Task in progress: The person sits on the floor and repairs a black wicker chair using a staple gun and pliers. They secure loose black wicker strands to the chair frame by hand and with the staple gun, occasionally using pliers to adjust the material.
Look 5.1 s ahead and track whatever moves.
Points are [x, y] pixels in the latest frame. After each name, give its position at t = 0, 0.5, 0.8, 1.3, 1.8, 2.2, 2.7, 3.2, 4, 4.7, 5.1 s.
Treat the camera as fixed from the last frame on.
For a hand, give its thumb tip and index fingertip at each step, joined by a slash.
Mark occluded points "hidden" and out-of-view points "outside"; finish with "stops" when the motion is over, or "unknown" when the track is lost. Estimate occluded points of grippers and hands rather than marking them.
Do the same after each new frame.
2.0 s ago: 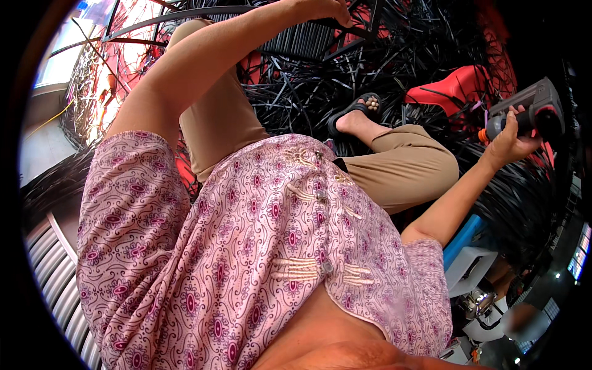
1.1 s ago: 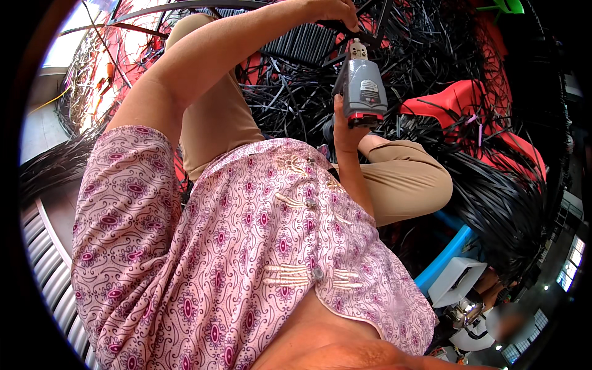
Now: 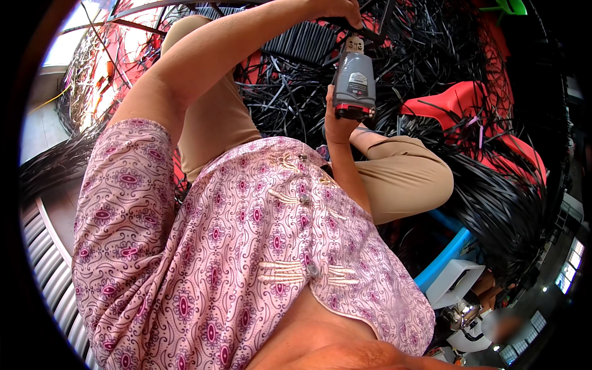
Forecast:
grey pneumatic staple gun: [354, 81] [353, 75] [359, 77] [499, 107] [491, 110] [471, 99] [469, 105] stops
pink-handled pliers: [476, 125] [476, 125] [476, 125] [476, 125] [476, 125] [476, 125] [476, 125] [476, 125] [482, 131] [520, 133] [469, 71]
black wicker chair frame: [298, 41] [299, 39] [302, 40] [298, 41] [291, 36] [252, 13] [244, 14] [265, 9] [271, 9] [287, 26] [264, 30]
left hand: [355, 23]/[358, 21] [358, 19]/[360, 18] [355, 21]/[357, 21] [348, 30]/[349, 30] [348, 31]/[345, 28] [350, 31]/[349, 29] [350, 35]/[343, 36] [348, 51]/[343, 42] [362, 32]/[340, 34] outside/[369, 1] [393, 38]/[398, 46]
right hand: [328, 91]/[337, 88] [328, 83]/[337, 81] [333, 90]/[350, 81] [486, 94]/[491, 100] [475, 109]/[473, 115] [458, 98]/[463, 105] [484, 135]/[486, 137] [476, 140]/[479, 138] [479, 135]/[480, 139] [515, 142]/[514, 147] [457, 107]/[456, 96]

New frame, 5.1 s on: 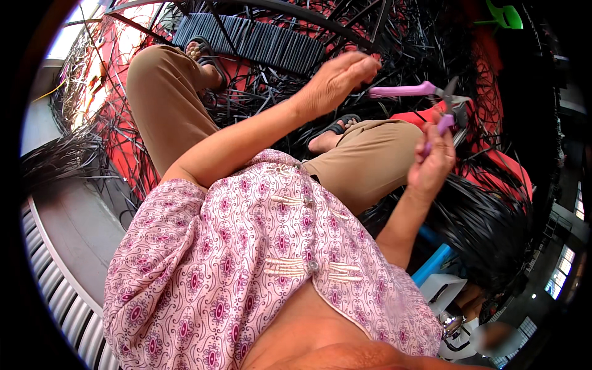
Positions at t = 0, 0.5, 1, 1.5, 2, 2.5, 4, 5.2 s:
pink-handled pliers: [440, 98] [395, 111] [377, 73] [371, 57] [376, 54] [478, 111] [459, 166] [459, 166]
black wicker chair frame: [254, 41] [254, 41] [239, 41] [241, 39] [243, 39] [243, 37] [247, 35] [249, 38]
left hand: [370, 59]/[377, 66] [364, 103]/[372, 120] [311, 26]/[304, 9] [309, 27]/[306, 13] [314, 32]/[309, 10] [328, 42]/[316, 14] [347, 53]/[328, 35] [323, 123]/[317, 107]
right hand: [435, 127]/[435, 115] [393, 137]/[374, 99] [374, 89]/[393, 59] [377, 73]/[386, 41] [385, 67]/[389, 42] [462, 99]/[488, 113] [462, 136]/[476, 142] [365, 75]/[367, 75]

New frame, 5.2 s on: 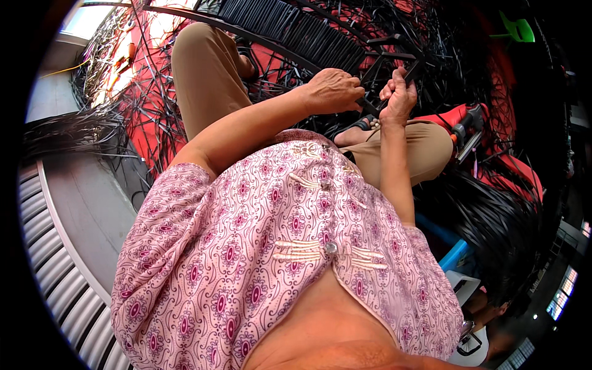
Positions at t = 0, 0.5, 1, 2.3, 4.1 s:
black wicker chair frame: [291, 30] [306, 22] [302, 25] [298, 19] [328, 38]
long black wicker strand: hidden hidden [210, 40] outside [332, 114]
left hand: [359, 109]/[353, 94] [380, 70]/[385, 58] [216, 41]/[215, 44] [191, 10]/[209, 11] [188, 72]/[190, 67]
right hand: [397, 70]/[398, 70] [423, 48]/[424, 58] [440, 53]/[436, 55] [443, 44]/[448, 45] [422, 99]/[415, 86]

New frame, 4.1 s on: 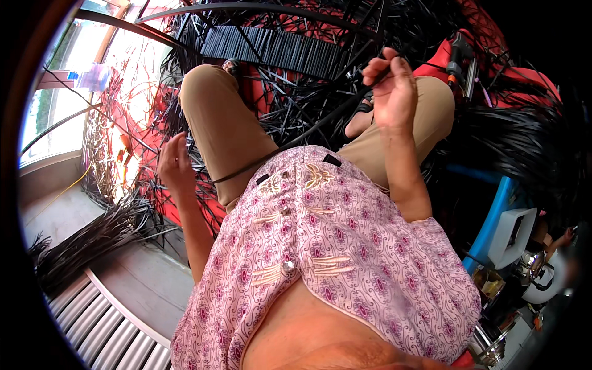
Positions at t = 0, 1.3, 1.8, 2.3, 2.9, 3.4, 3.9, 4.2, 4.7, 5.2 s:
long black wicker strand: [324, 120] [354, 74] [369, 63] [366, 79] [366, 92] [370, 91] [368, 91] [367, 92] [372, 89] [379, 48]
left hand: [180, 145]/[180, 140] [349, 59]/[351, 59] [362, 61]/[363, 62] [362, 73]/[363, 70] [366, 94]/[362, 93] [371, 95]/[369, 98] [369, 96]/[367, 100] [366, 96]/[364, 100] [370, 92]/[369, 98] [378, 49]/[378, 53]
right hand: [399, 61]/[386, 53] [367, 99]/[359, 91] [394, 74]/[388, 67] [377, 83]/[368, 81] [374, 89]/[369, 91] [377, 87]/[371, 89] [375, 88]/[369, 93] [374, 88]/[367, 92] [379, 84]/[373, 87] [386, 44]/[378, 46]

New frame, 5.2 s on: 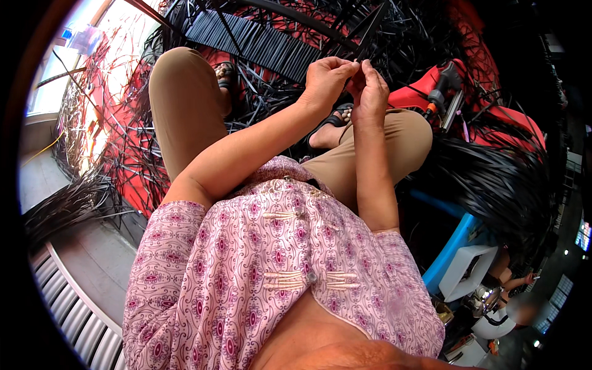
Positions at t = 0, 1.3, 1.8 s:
long black wicker strand: [358, 63] [351, 66] [342, 87]
left hand: [357, 64]/[356, 68] [355, 54]/[347, 58] [349, 64]/[360, 51]
right hand: [367, 60]/[358, 62] [357, 69]/[346, 76] [354, 66]/[350, 77]

